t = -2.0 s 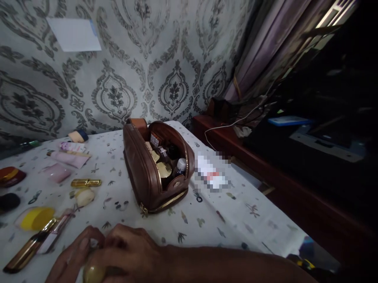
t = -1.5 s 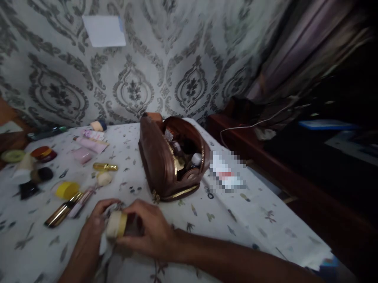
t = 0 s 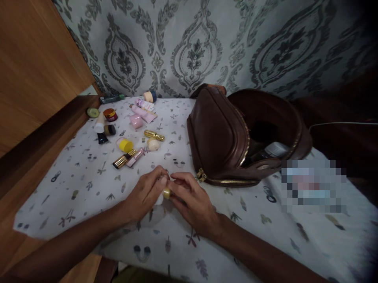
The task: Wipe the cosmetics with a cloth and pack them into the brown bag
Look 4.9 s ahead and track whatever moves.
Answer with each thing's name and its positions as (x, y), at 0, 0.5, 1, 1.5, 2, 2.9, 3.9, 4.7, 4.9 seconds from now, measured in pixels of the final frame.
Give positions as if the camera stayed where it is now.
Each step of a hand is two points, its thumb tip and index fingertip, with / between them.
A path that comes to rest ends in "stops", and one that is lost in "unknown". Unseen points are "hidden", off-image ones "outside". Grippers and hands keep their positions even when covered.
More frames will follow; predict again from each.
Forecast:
small cream jar with gold lid: (166, 193) (157, 198) (226, 171) (325, 123) (270, 153) hidden hidden hidden hidden
white wiping cloth: (159, 199) (142, 203) (169, 204) hidden hidden hidden hidden hidden hidden
left hand: (167, 177)/(168, 185) (169, 172)/(158, 185) (180, 185)/(182, 189) (266, 200)/(268, 166) (256, 195)/(267, 173) (256, 205)/(279, 172) (248, 204)/(272, 177) (249, 178)/(251, 183) (249, 178)/(254, 182)
right hand: (173, 191)/(162, 185) (165, 203)/(157, 191) (221, 186)/(236, 156) (313, 136)/(342, 114) (269, 159)/(272, 155) (242, 164)/(238, 162) (250, 182)/(257, 179) (278, 177)/(277, 189) (271, 174)/(269, 185)

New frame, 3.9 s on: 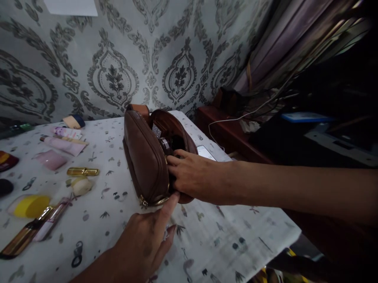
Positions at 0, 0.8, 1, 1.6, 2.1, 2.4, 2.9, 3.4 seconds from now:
left hand: (173, 224)/(181, 191) (168, 199)/(173, 200) (166, 200)/(173, 199) (164, 200)/(172, 207) (164, 200)/(170, 205) (165, 198)/(170, 202) (160, 197)/(166, 204) (160, 197)/(164, 206)
right hand: (176, 194)/(181, 188) (188, 185)/(190, 195) (183, 185)/(185, 193) (180, 187)/(181, 191) (176, 187)/(181, 190) (173, 183)/(174, 187) (170, 181)/(171, 183) (170, 181)/(172, 182)

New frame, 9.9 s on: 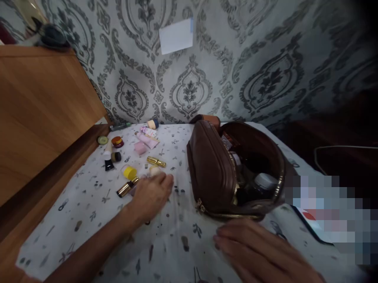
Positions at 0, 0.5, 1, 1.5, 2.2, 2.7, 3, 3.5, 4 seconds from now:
white wiping cloth: hidden hidden (148, 175) hidden hidden (114, 164) (115, 164) (116, 163) (167, 205)
pale pink jar with yellow lid: (129, 172) (129, 172) (129, 172) (129, 172) (129, 172) (129, 172) (130, 175) (128, 166) (176, 202)
left hand: (170, 184)/(170, 182) (158, 173)/(155, 168) (156, 171)/(153, 171) (158, 174)/(153, 170) (157, 170)/(155, 167) (114, 151)/(119, 155) (133, 169)/(128, 166) (129, 161)/(129, 163) (180, 204)/(174, 197)

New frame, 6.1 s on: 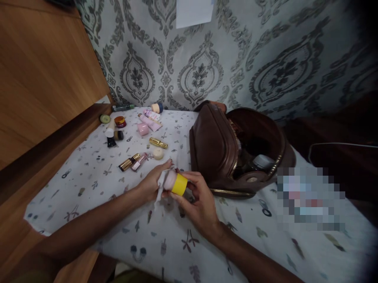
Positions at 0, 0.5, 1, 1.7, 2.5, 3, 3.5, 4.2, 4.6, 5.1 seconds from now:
white wiping cloth: (161, 187) (166, 194) (165, 174) (167, 189) hidden hidden hidden (171, 190) (171, 195) (170, 186)
pale pink jar with yellow lid: (176, 183) (181, 179) (182, 185) (177, 189) (182, 190) (169, 194) (175, 185) (179, 184) (178, 187) (179, 182)
left hand: (174, 156)/(180, 174) (176, 163)/(179, 174) (162, 156)/(169, 158) (177, 165)/(179, 175) (180, 183)/(183, 175) unknown
right hand: (173, 191)/(180, 176) (176, 187)/(183, 172) (173, 191)/(179, 176) (171, 193)/(174, 179) (173, 195)/(175, 182) (169, 201)/(169, 184) (169, 196)/(176, 177) (173, 193)/(175, 180) stops

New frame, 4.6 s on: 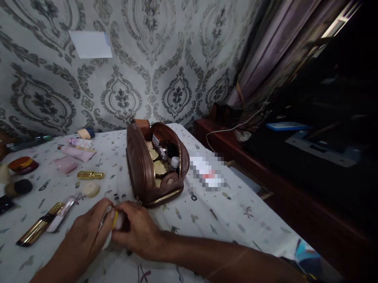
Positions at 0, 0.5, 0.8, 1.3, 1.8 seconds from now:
white wiping cloth: (108, 236) (99, 228) (92, 228) (91, 244) (86, 241)
pale pink jar with yellow lid: (118, 219) (111, 216) (107, 222) (111, 220) (108, 228)
left hand: (105, 223)/(116, 220) (102, 205)/(108, 215) (100, 199)/(103, 213) (99, 196)/(111, 208) (99, 194)/(105, 209)
right hand: (109, 235)/(108, 214) (100, 237)/(107, 214) (97, 242)/(102, 219) (105, 233)/(104, 210) (107, 232)/(94, 218)

